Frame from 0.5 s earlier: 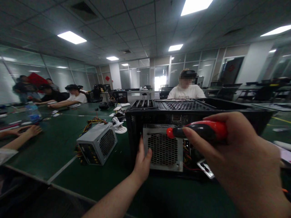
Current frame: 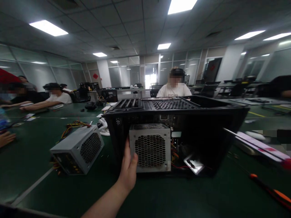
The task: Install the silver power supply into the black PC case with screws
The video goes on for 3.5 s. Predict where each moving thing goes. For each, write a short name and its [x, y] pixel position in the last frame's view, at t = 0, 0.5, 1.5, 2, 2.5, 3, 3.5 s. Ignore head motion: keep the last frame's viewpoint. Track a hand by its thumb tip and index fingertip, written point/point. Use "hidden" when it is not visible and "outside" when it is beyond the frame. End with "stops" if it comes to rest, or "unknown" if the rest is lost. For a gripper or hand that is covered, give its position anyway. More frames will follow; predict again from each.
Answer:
red and black screwdriver: [266, 173] outside [237, 181] stops
orange and black screwdriver: [268, 188] [268, 188] hidden hidden hidden [186, 173] [169, 172]

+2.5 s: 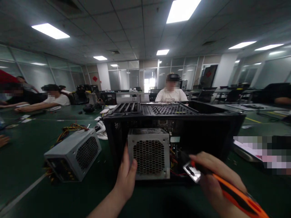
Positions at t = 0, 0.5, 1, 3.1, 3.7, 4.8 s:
orange and black screwdriver: hidden [183, 179] [166, 178] hidden [176, 202] [160, 171]

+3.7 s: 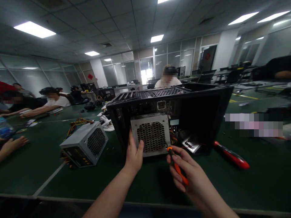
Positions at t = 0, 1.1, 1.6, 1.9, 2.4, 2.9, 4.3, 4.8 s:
orange and black screwdriver: [176, 162] [162, 149] [165, 149] [167, 149] [172, 149] [162, 150] hidden [161, 154]
right hand: [171, 153]/[170, 148] [161, 146]/[161, 143] unknown

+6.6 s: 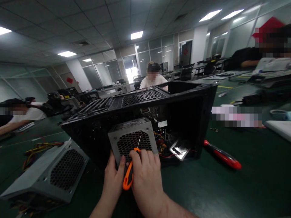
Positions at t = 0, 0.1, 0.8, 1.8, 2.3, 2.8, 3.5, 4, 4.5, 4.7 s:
orange and black screwdriver: [132, 162] [131, 162] [134, 172] [140, 163] [161, 177] [188, 195] [162, 180] [156, 182] [174, 163] [183, 153]
right hand: [134, 160]/[130, 154] [134, 160]/[130, 154] [138, 166]/[131, 162] [139, 157]/[135, 154] unknown

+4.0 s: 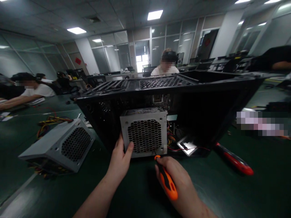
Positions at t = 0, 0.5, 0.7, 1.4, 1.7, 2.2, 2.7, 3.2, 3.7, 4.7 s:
orange and black screwdriver: [164, 173] [189, 158] [203, 150] [207, 131] [207, 147] [191, 124] [185, 117] [209, 132] [188, 132] hidden

